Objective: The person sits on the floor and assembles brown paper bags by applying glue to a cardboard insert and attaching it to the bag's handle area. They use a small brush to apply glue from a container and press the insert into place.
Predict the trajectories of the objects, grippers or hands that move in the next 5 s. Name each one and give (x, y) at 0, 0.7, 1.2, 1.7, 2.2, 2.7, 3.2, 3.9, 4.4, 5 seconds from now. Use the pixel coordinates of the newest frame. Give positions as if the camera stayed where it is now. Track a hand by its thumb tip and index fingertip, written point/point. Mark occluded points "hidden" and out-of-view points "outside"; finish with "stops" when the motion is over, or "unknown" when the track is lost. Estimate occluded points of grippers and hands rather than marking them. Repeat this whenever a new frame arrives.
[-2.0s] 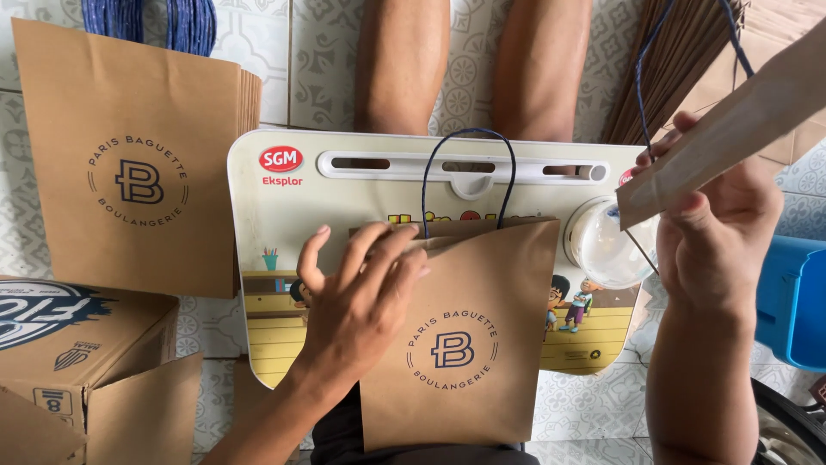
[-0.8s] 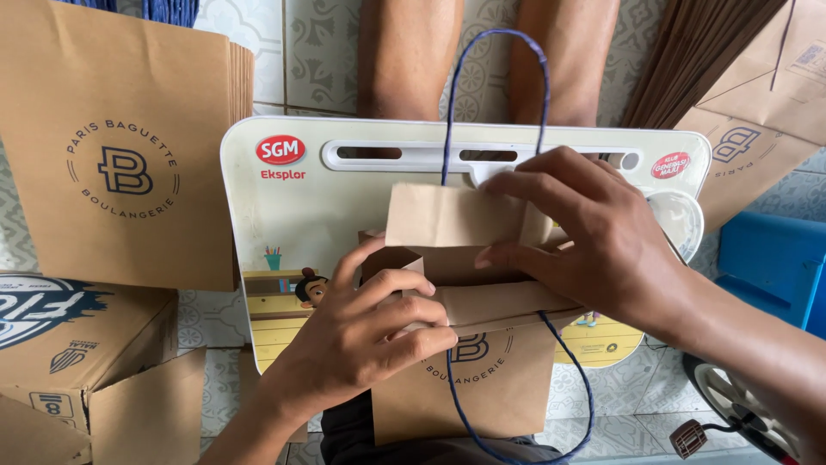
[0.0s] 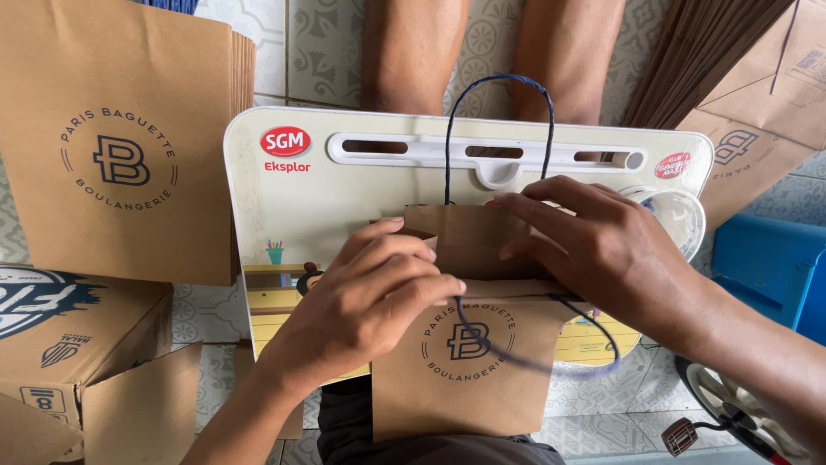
brown Paris Baguette paper bag: (470, 325) (474, 323) (472, 317) (467, 314) (466, 307) (464, 307) (465, 299) (478, 297) stops
left hand: (442, 285)/(453, 284) (437, 235)/(434, 241) (432, 238)/(445, 237) (425, 236)/(445, 242) (403, 235)/(442, 245) (409, 236)/(442, 248) (431, 239)/(440, 240) (425, 240)/(445, 244) stops
right hand: (509, 244)/(499, 204) (551, 205)/(501, 202) (540, 197)/(511, 187) (583, 214)/(525, 185) (532, 212)/(517, 181) (536, 202)/(519, 160) (543, 187)/(525, 171) (562, 227)/(544, 223) (566, 230)/(542, 226) (565, 230)/(535, 224)

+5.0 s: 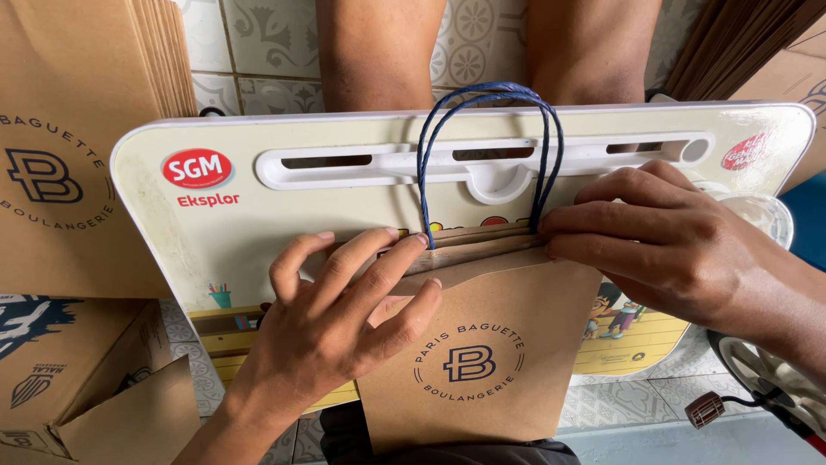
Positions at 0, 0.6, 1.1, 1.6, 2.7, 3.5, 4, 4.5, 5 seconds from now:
brown Paris Baguette paper bag: (470, 349) (467, 350) (467, 351) (469, 354) (474, 366) (472, 375) (474, 375) (474, 371) (472, 378)
left hand: (405, 270)/(426, 290) (402, 263)/(428, 286) (391, 264)/(427, 288) (372, 268)/(424, 285) (453, 301)/(453, 267) (441, 313)/(430, 262) (425, 313)/(429, 260) stops
right hand: (590, 251)/(550, 241) (582, 253)/(549, 244) (582, 245)/(547, 246) (576, 241)/(546, 247) (488, 313)/(514, 264) (491, 311)/(533, 242) (484, 317)/(504, 261) (503, 288)/(555, 219) (447, 316)/(456, 257)

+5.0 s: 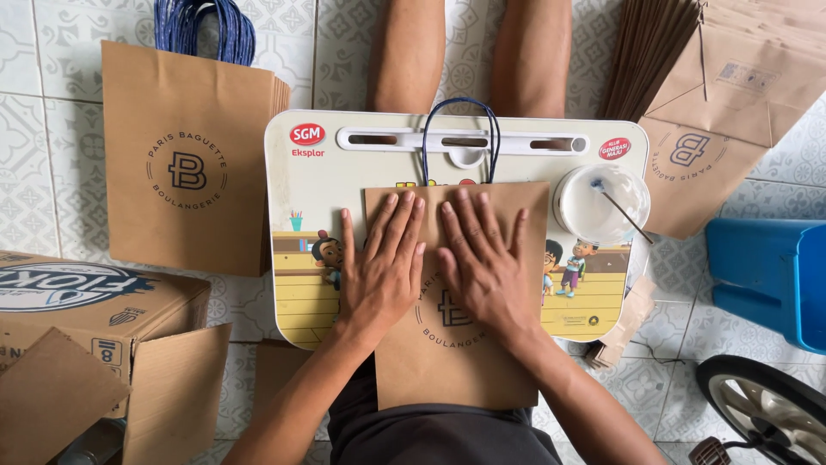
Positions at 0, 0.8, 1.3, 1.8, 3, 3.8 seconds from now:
brown Paris Baguette paper bag: (454, 297) (454, 298) (448, 297) (122, 131) (185, 168) (185, 168)
left hand: (422, 245)/(425, 202) (392, 395)/(368, 363) (370, 424)/(363, 413) (117, 284)/(96, 268) (266, 222)/(261, 197) (379, 152)/(377, 140)
right hand: (436, 251)/(441, 204) (475, 217)/(496, 159) (510, 200)/(531, 195) outside (355, 120)/(338, 84) (505, 222)/(499, 204)

